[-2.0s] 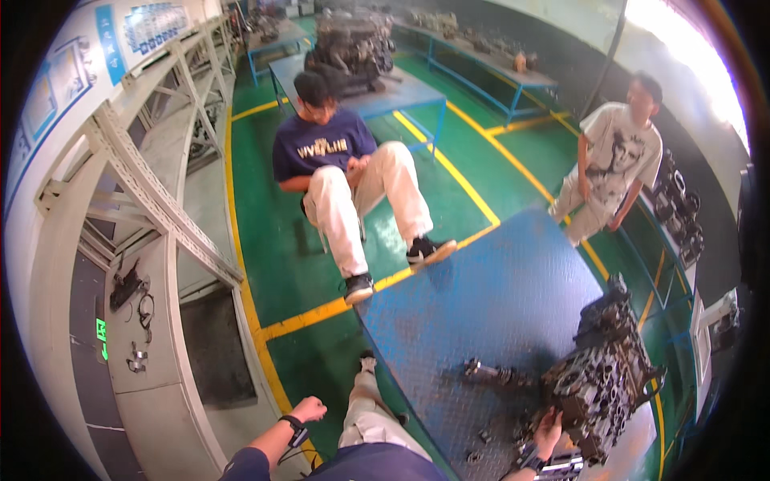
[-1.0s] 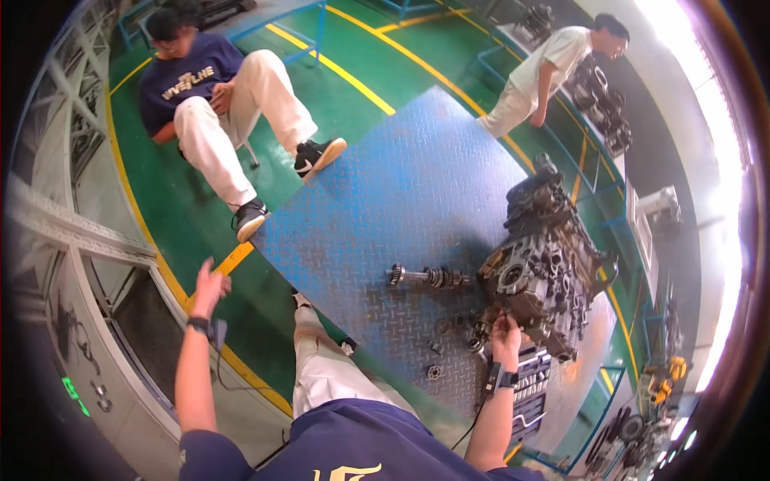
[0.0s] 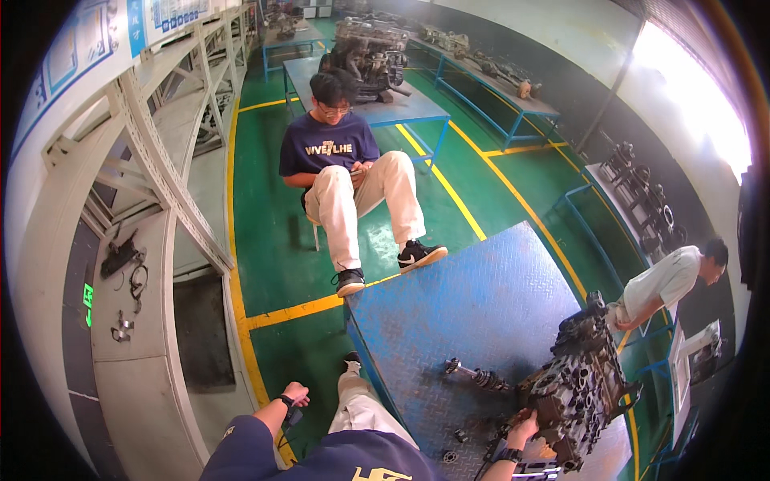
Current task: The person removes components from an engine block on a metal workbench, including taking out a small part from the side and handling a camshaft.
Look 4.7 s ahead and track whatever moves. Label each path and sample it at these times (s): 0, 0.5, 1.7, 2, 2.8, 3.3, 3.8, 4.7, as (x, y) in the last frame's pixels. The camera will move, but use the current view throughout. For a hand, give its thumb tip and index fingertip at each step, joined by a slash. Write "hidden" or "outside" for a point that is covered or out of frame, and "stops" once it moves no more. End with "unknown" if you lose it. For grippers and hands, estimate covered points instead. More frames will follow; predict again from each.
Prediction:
left hand: (306, 389)/(307, 393) (290, 404)/(290, 409) (343, 386)/(342, 386) (302, 388)/(302, 387) (281, 383)/(281, 382) (274, 390)/(270, 390) (287, 395)/(287, 399) (277, 394)/(278, 396)

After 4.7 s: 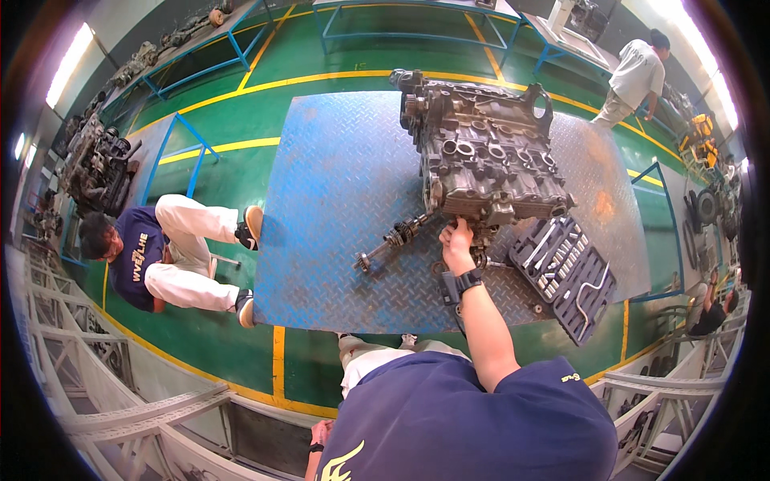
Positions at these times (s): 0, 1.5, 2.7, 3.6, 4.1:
left hand: (327, 419)/(332, 418) (328, 415)/(331, 416) (327, 405)/(329, 407) (321, 385)/(322, 385) (316, 381)/(317, 379)
right hand: (460, 213)/(453, 219) (461, 214)/(453, 218) (460, 213)/(454, 218) (483, 295)/(486, 305) (490, 325)/(490, 329)

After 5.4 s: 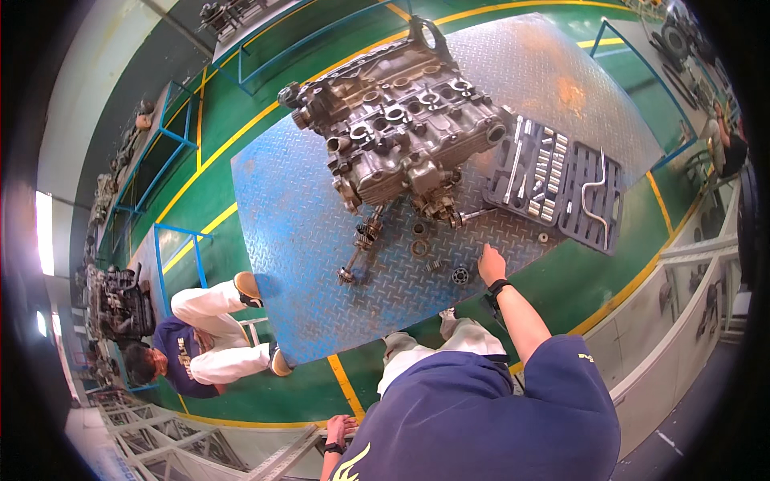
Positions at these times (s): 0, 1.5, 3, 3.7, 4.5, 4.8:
metal camshaft with gears: (365, 240) (365, 240) (358, 260) (351, 281) (355, 281) (360, 276)
dark metal bearing ring: hidden (468, 192) (445, 268) (400, 253) (413, 251) (408, 250)
left hand: (345, 413)/(348, 413) (348, 384)/(351, 383) (350, 282)/(347, 283) (338, 294)/(339, 292) (332, 307)/(318, 288) (319, 334)/(297, 321)
right hand: (483, 253)/(486, 247) (475, 202)/(476, 195) (457, 275)/(462, 268) (401, 255)/(410, 255) (421, 257)/(418, 244) (441, 270)/(436, 255)

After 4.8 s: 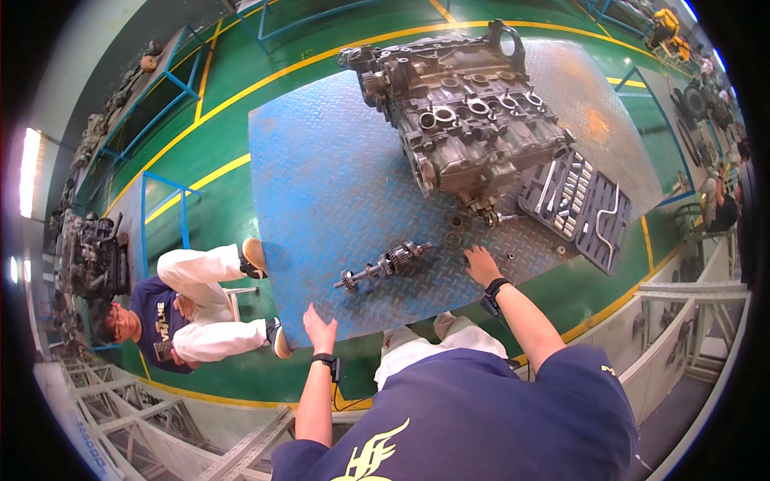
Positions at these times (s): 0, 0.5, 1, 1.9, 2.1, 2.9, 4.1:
left hand: (334, 317)/(311, 300) (356, 402)/(338, 402) (370, 395)/(371, 400) (347, 324)/(336, 327) (355, 342)/(340, 339) (362, 347)/(356, 347) (364, 356)/(359, 358)
right hand: (469, 265)/(467, 250) (431, 238)/(438, 235) (472, 248)/(468, 247) (530, 299)/(534, 299) (530, 304)/(532, 305) (531, 296)/(534, 297) (528, 294)/(531, 302)

